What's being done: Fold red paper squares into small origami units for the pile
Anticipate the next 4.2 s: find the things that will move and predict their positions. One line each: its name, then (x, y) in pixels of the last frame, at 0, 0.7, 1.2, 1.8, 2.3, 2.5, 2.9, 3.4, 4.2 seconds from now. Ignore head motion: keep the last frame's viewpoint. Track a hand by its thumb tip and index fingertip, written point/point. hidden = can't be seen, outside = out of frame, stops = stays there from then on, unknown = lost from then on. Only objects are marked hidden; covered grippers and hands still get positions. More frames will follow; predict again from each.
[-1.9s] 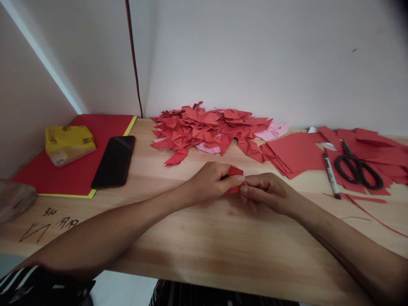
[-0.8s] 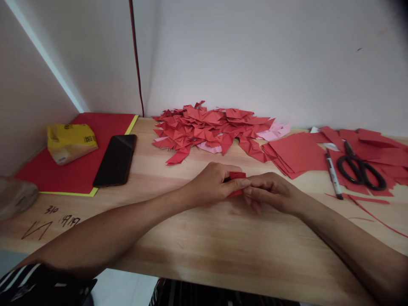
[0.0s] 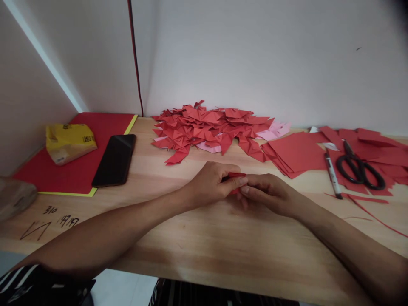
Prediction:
small folded red origami paper: (237, 180) (235, 180) (238, 174) (238, 173) (236, 171) (237, 168) (248, 161) (245, 162) (246, 174)
left hand: (249, 181)/(236, 193) (249, 180)/(236, 194) (244, 178)/(241, 190) (242, 177)/(235, 189) (243, 173)/(236, 188) (243, 172)/(235, 183) (239, 170)/(236, 166) (238, 163)/(234, 164) (238, 173)/(236, 169)
right hand: (241, 189)/(242, 203) (240, 188)/(244, 202) (240, 184)/(247, 198) (240, 185)/(250, 198) (243, 181)/(249, 195) (242, 179)/(246, 194) (242, 176)/(242, 190) (242, 175)/(243, 187) (246, 170)/(247, 171)

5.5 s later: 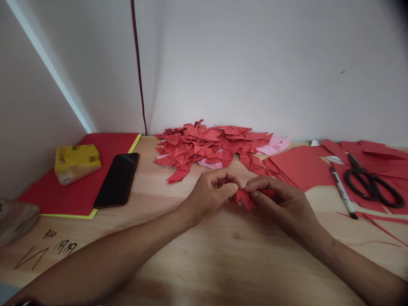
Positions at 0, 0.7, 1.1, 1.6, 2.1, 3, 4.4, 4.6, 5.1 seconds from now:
small folded red origami paper: (246, 197) (245, 195) (245, 196) (246, 182) (245, 180) (247, 179) (259, 179) (258, 179) (255, 179)
left hand: (239, 189)/(240, 190) (243, 194)/(244, 198) (237, 191)/(241, 197) (240, 188)/(241, 195) (242, 193)/(242, 201) (247, 203)/(248, 210) (246, 194)/(254, 197) (246, 191)/(250, 191) (241, 189)/(241, 191)
right hand: (253, 191)/(248, 193) (247, 191)/(249, 197) (249, 191)/(249, 195) (257, 185)/(259, 186) (252, 190)/(249, 202) (248, 193)/(240, 193) (257, 180)/(254, 196) (255, 179)/(254, 196) (253, 180)/(255, 197)

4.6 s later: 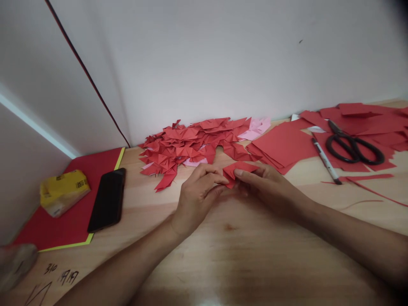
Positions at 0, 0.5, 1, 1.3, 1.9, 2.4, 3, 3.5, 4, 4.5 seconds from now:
small folded red origami paper: (237, 171) (235, 170) (234, 170) (235, 168) (230, 167) (231, 166) (230, 167) (230, 168) (227, 170) (224, 171)
left hand: (227, 185)/(230, 184) (224, 183)/(224, 185) (224, 183)/(230, 186) (227, 182)/(230, 185) (223, 180)/(223, 186) (230, 179)/(215, 173) (227, 180)/(218, 172) (229, 181)/(223, 191) (227, 181)/(226, 193) (221, 180)/(226, 192)
right hand: (234, 171)/(238, 187) (232, 172)/(239, 187) (228, 180)/(225, 182) (231, 174)/(231, 183) (227, 181)/(232, 182) (230, 180)/(236, 178) (225, 184)/(233, 183) (228, 183)/(237, 185) (228, 182)/(238, 187) (232, 183)/(233, 180)

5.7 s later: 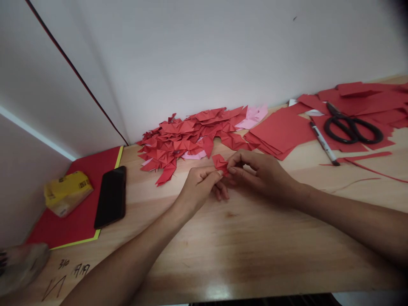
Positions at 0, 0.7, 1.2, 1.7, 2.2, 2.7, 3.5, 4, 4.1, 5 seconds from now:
left hand: (225, 173)/(227, 187) (229, 176)/(232, 186) (226, 173)/(230, 184) (227, 177)/(229, 186) (226, 177)/(228, 189) (221, 175)/(224, 188) (223, 176)/(224, 190) (226, 175)/(216, 173) (226, 176)/(218, 173) (225, 177)/(221, 176)
right hand: (231, 169)/(232, 172) (233, 171)/(233, 173) (233, 166)/(233, 165) (232, 175)/(242, 179) (230, 176)/(238, 181) (232, 175)/(238, 180) (231, 175)/(239, 180) (231, 173)/(239, 177) (231, 173)/(241, 178) (230, 170)/(237, 178)

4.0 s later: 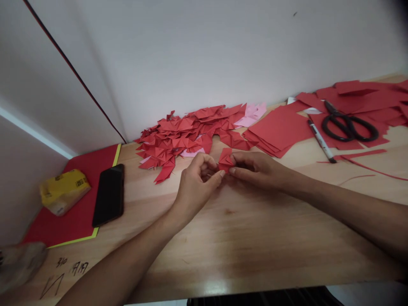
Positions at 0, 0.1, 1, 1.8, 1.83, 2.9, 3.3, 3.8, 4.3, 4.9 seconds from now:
left hand: (224, 172)/(215, 170) (224, 173)/(217, 170) (223, 174)/(220, 174) (225, 176)/(222, 175) (226, 176)/(222, 175) (225, 177)/(223, 182) stops

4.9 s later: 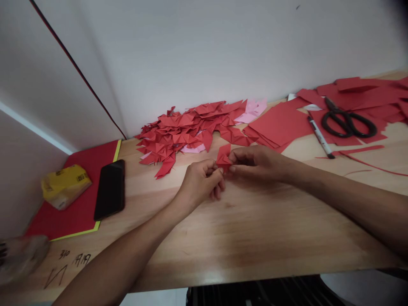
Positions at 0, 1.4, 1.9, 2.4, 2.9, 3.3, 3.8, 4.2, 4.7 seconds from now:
small folded red origami paper: (224, 158) (236, 172) (231, 170) (228, 163) (225, 157) (226, 158) (225, 160) (220, 156) (222, 157)
left hand: (223, 172)/(222, 179) (226, 183)/(224, 190) (221, 169)/(222, 175) (210, 160)/(210, 168) (205, 155)/(203, 163) (205, 152)/(201, 151) (227, 169)/(227, 169) (223, 162)/(220, 169) (223, 163)/(221, 167)
right hand: (231, 170)/(238, 171) (238, 150)/(243, 156) (233, 163)/(240, 167) (232, 156)/(239, 161) (232, 153)/(238, 159) (231, 154)/(237, 161) (230, 153)/(237, 161) (229, 159)/(231, 152) (229, 160)/(227, 156)

